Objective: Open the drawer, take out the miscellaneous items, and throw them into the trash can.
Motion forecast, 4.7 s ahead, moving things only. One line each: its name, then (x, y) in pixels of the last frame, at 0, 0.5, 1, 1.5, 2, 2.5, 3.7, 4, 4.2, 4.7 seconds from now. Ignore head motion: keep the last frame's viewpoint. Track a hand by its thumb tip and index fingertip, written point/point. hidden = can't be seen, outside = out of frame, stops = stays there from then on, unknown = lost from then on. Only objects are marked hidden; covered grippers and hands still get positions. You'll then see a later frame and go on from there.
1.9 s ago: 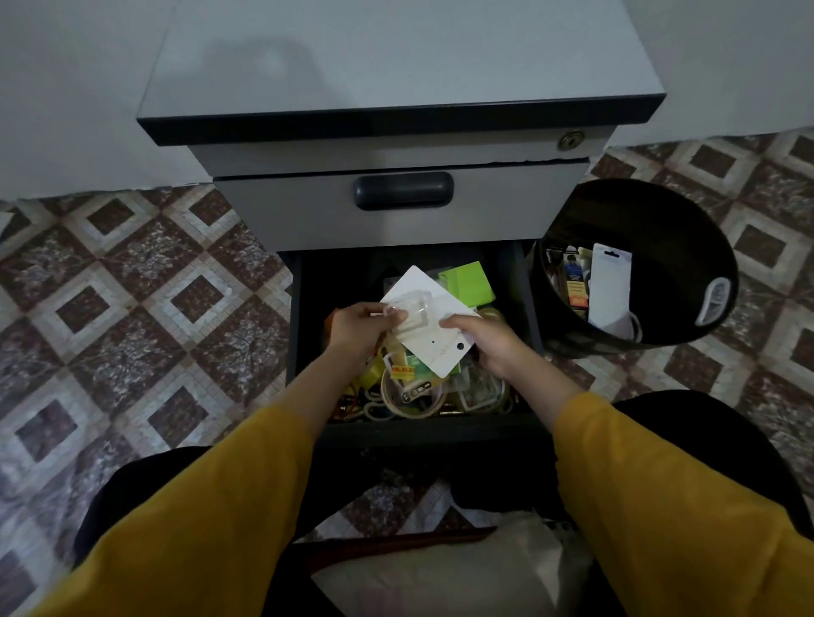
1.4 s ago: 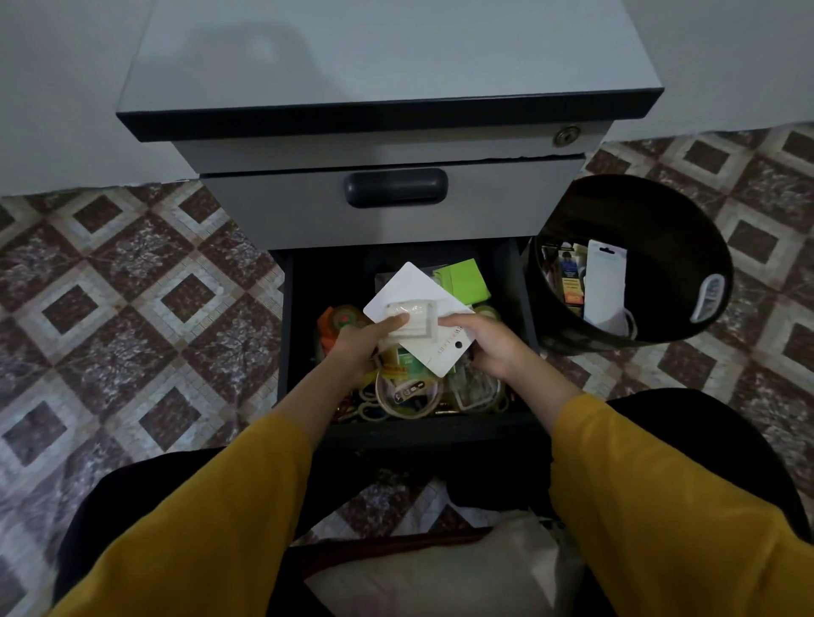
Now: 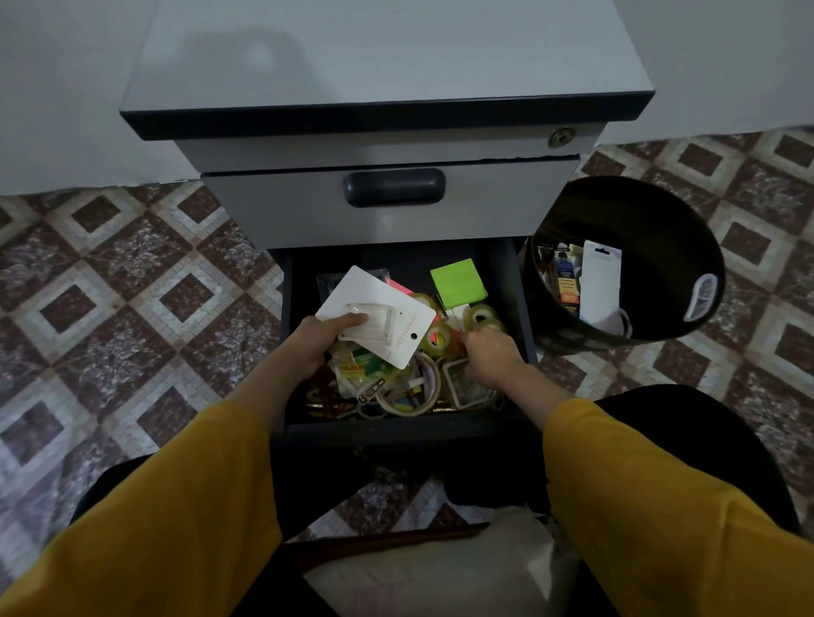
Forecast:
bundle of white card and plastic packaging: (375, 321) (371, 319) (398, 323) (420, 330) (458, 324) (571, 309) (619, 281) (602, 284) stops
square clear plastic blister: (466, 384) (470, 325) (420, 317) (414, 321) (476, 325) (623, 307) (671, 270) hidden hidden hidden
left hand: (365, 318)/(357, 316) (362, 320)/(351, 317) (390, 326)/(381, 321) (386, 297)/(411, 316) (470, 318)/(425, 306) (590, 300)/(588, 298) (590, 266)/(551, 245) (552, 284)/(546, 292) (488, 302)/(490, 311) (356, 345)/(365, 359)
right hand: (472, 353)/(461, 339) (480, 313)/(479, 305) (413, 308)/(430, 317) (415, 315)/(435, 309) (478, 312)/(485, 301) (611, 295)/(615, 289) (675, 275)/(675, 269) (634, 284)/(625, 292) (579, 298)/(578, 305) (470, 328)/(466, 337)

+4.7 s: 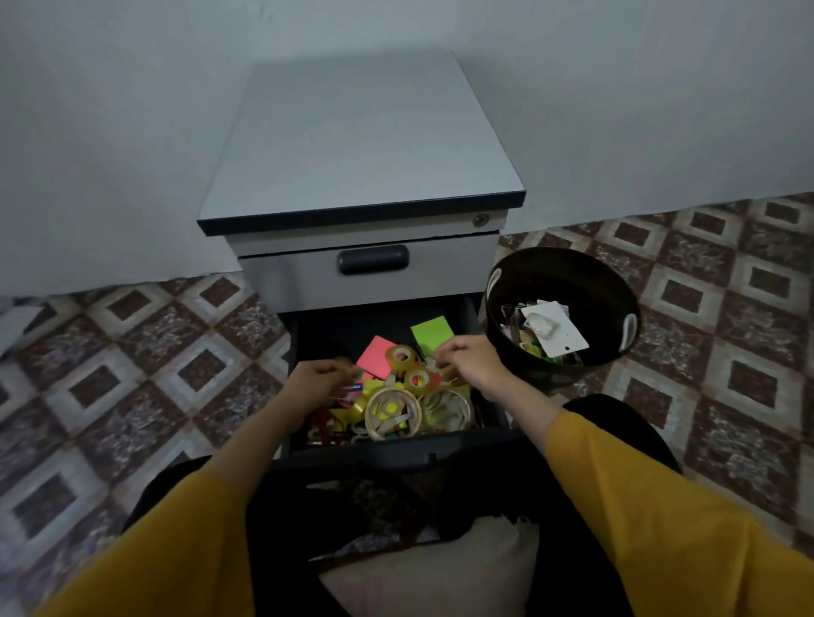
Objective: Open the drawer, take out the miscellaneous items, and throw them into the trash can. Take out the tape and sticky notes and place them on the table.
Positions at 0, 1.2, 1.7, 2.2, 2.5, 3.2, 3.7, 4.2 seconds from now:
wide cream masking tape roll: (393, 415) (393, 415) (393, 415) (396, 416) (398, 415) (359, 365) (323, 264) (309, 151)
large thin yellow tape roll: (446, 411) (446, 411) (446, 411) (445, 410) (449, 409) (437, 357) (426, 272) (417, 150)
left hand: (348, 373)/(354, 380) (359, 418)/(350, 425) (371, 414)/(366, 428) (389, 410)/(380, 405) (382, 412)/(378, 416) (341, 364)/(336, 362) (289, 265)/(294, 263) (281, 149)/(278, 161)
right hand: (436, 357)/(432, 362) (443, 388)/(437, 385) (446, 391)/(442, 383) (445, 391)/(438, 371) (449, 385)/(444, 381) (449, 336)/(451, 329) (446, 253)/(445, 249) (446, 152)/(446, 152)

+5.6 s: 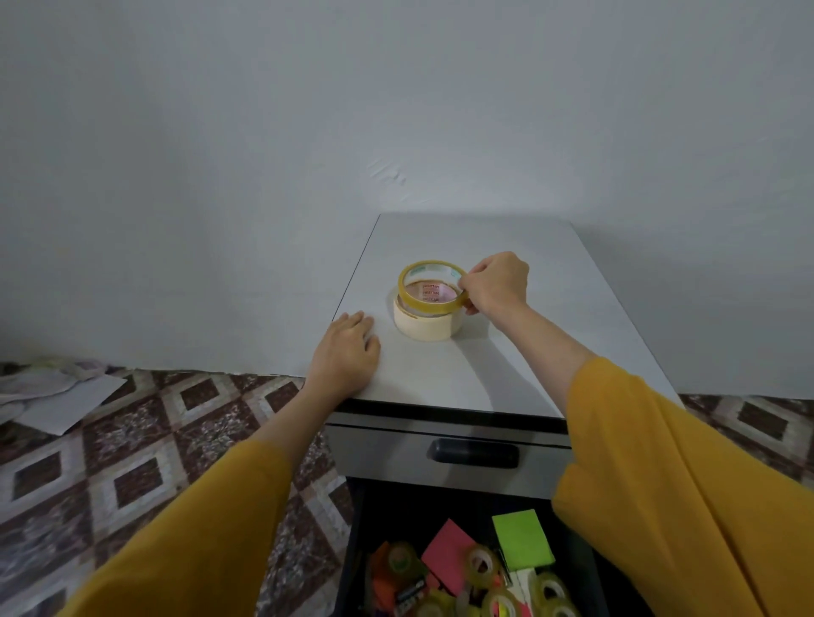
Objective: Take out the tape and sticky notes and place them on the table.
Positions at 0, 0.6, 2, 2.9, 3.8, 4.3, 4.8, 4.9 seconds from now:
small yellow tape roll: (432, 608) (432, 608) (432, 608) outside (427, 525) (417, 376) (415, 347) (417, 345)
small yellow tape roll: (558, 609) (558, 609) (558, 609) (549, 601) (530, 529) (512, 403) (508, 379) (502, 377)
left hand: (371, 328)/(367, 306) (372, 331)/(366, 310) (423, 584)/(424, 578) outside/(435, 577) (443, 560)/(430, 498) (437, 386)/(403, 335) (435, 353)/(397, 312) (439, 351)/(401, 312)
right hand: (465, 287)/(464, 288) (454, 295)/(463, 295) (515, 561)/(516, 573) outside/(549, 581) (520, 571)/(526, 496) (501, 428)/(522, 367) (497, 389)/(521, 343) (492, 386)/(516, 342)

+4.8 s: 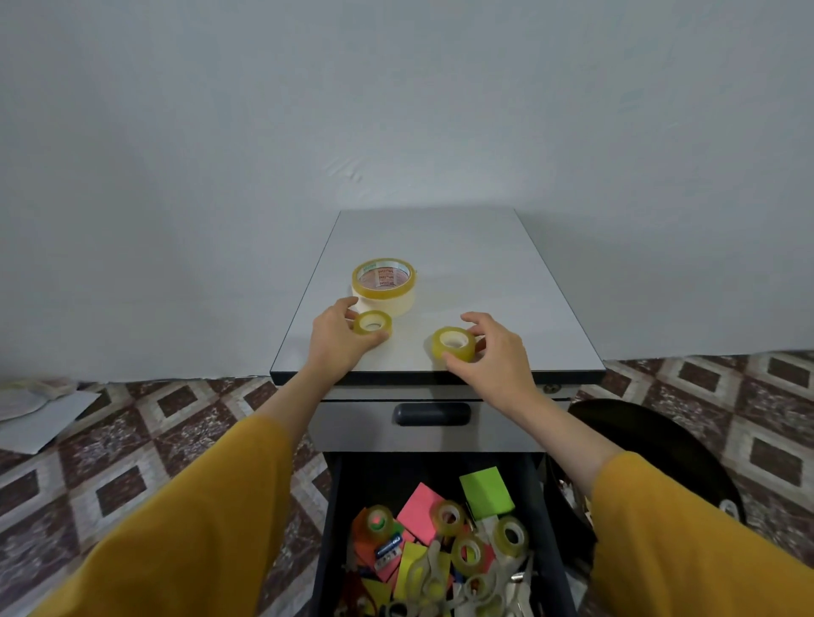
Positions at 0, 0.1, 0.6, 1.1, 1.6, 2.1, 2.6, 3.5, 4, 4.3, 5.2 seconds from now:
small yellow tape roll: (371, 324) (374, 323) (384, 313) stops
small yellow tape roll: (453, 345) (448, 343) (431, 346) (395, 346) (390, 346) stops
small yellow tape roll: (379, 520) (379, 520) (379, 520) (379, 520) (379, 520) (379, 520) (379, 520) (387, 529) (385, 523) (389, 519) (441, 378)
small yellow tape roll: (511, 534) (511, 534) (511, 534) (511, 534) (511, 534) (511, 534) (511, 534) (503, 541) (492, 537) (491, 530) (510, 385)
left hand: (389, 327)/(354, 296) (392, 326)/(357, 296) (404, 317)/(366, 288) (348, 342)/(341, 319) (346, 343)/(340, 320) (343, 419)/(347, 400) (381, 533)/(377, 518) (386, 540)/(389, 504) (390, 536)/(385, 501) (403, 530)/(394, 488) (463, 393)/(440, 367)
right hand: (440, 351)/(459, 311) (436, 349)/(455, 311) (418, 350)/(439, 314) (381, 354)/(401, 317) (374, 359)/(397, 322) (460, 431)/(456, 435) (495, 511)/(490, 500) (511, 541)/(504, 513) (490, 561)/(501, 519) (486, 555)/(494, 498) (500, 400)/(518, 353)

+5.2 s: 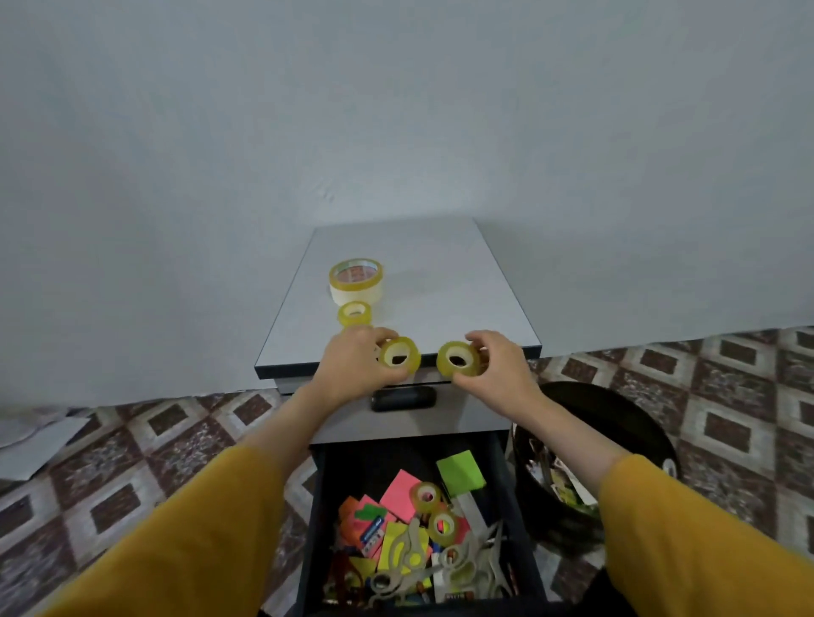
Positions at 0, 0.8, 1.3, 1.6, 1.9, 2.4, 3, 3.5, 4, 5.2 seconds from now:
small yellow tape roll: (398, 356) (398, 338) stops
small yellow tape roll: (458, 360) (447, 332) (439, 329) stops
left hand: (414, 364)/(399, 349) (405, 341)/(399, 309) (403, 340)/(390, 308) (401, 338)/(387, 308) (398, 341)/(387, 312) (400, 341)/(389, 312) (389, 367)/(389, 363) (384, 477)/(384, 476) (403, 527)/(403, 531) (404, 533)/(403, 536)
right hand: (450, 372)/(464, 334) (440, 340)/(456, 302) (430, 335)/(446, 300) (427, 335)/(442, 303) (423, 338)/(444, 307) (430, 339)/(449, 310) (459, 357)/(458, 358) (452, 465)/(448, 470) (472, 509)/(476, 513) (472, 539)/(470, 531)

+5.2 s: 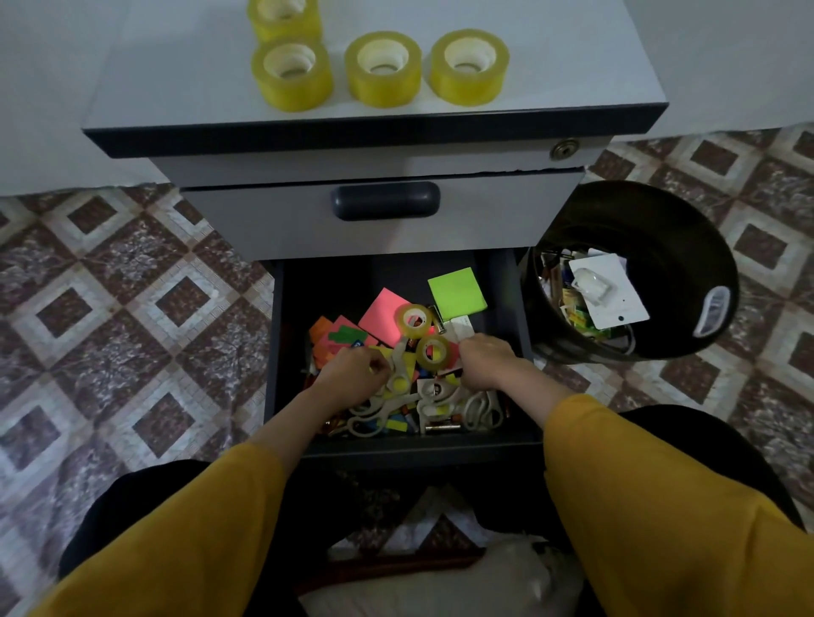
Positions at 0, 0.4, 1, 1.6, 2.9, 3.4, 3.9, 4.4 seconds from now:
white lined notepad: (439, 397) (449, 388) (495, 324) (530, 278) (530, 284) (525, 283) (566, 235) (665, 66)
small cream sticky note pad: hidden hidden (453, 342) (466, 337) (440, 318) (413, 317) (419, 309) (449, 241)
left hand: (387, 364)/(386, 364) (389, 357)/(387, 359) (416, 332)/(411, 345) (454, 333)/(455, 310) (420, 317)/(416, 316) (389, 291)/(390, 297) (398, 325)/(397, 321) (408, 242)/(425, 220)
right hand: (466, 369)/(464, 359) (472, 365)/(467, 365) (519, 311)/(511, 303) (559, 254)/(548, 248) (560, 284)/(552, 270) (560, 279)/(549, 269) (604, 262)/(595, 246) (725, 71)/(701, 66)

